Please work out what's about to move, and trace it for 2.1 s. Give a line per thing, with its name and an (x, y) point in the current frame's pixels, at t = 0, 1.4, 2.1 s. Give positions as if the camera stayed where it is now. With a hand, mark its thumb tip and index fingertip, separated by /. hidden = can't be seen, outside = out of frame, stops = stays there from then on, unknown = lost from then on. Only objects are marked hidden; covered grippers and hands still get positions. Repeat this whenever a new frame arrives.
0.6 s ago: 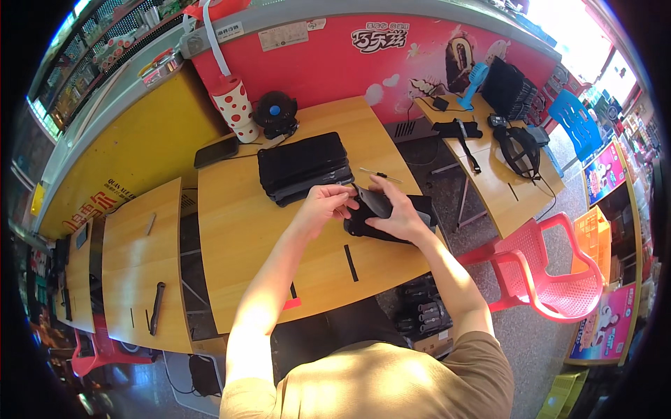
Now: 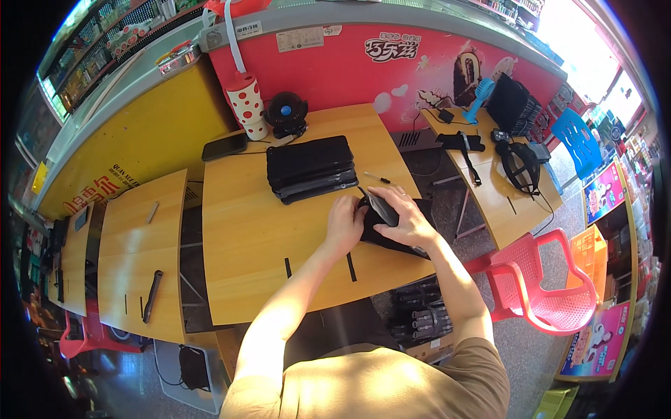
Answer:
black zippered case: (392, 222) (375, 224) (377, 227)
left hand: (364, 211)/(359, 206) (346, 204)/(352, 210) (346, 205)/(354, 210)
right hand: (378, 229)/(371, 188) (362, 245)/(350, 202) (362, 247)/(352, 203)

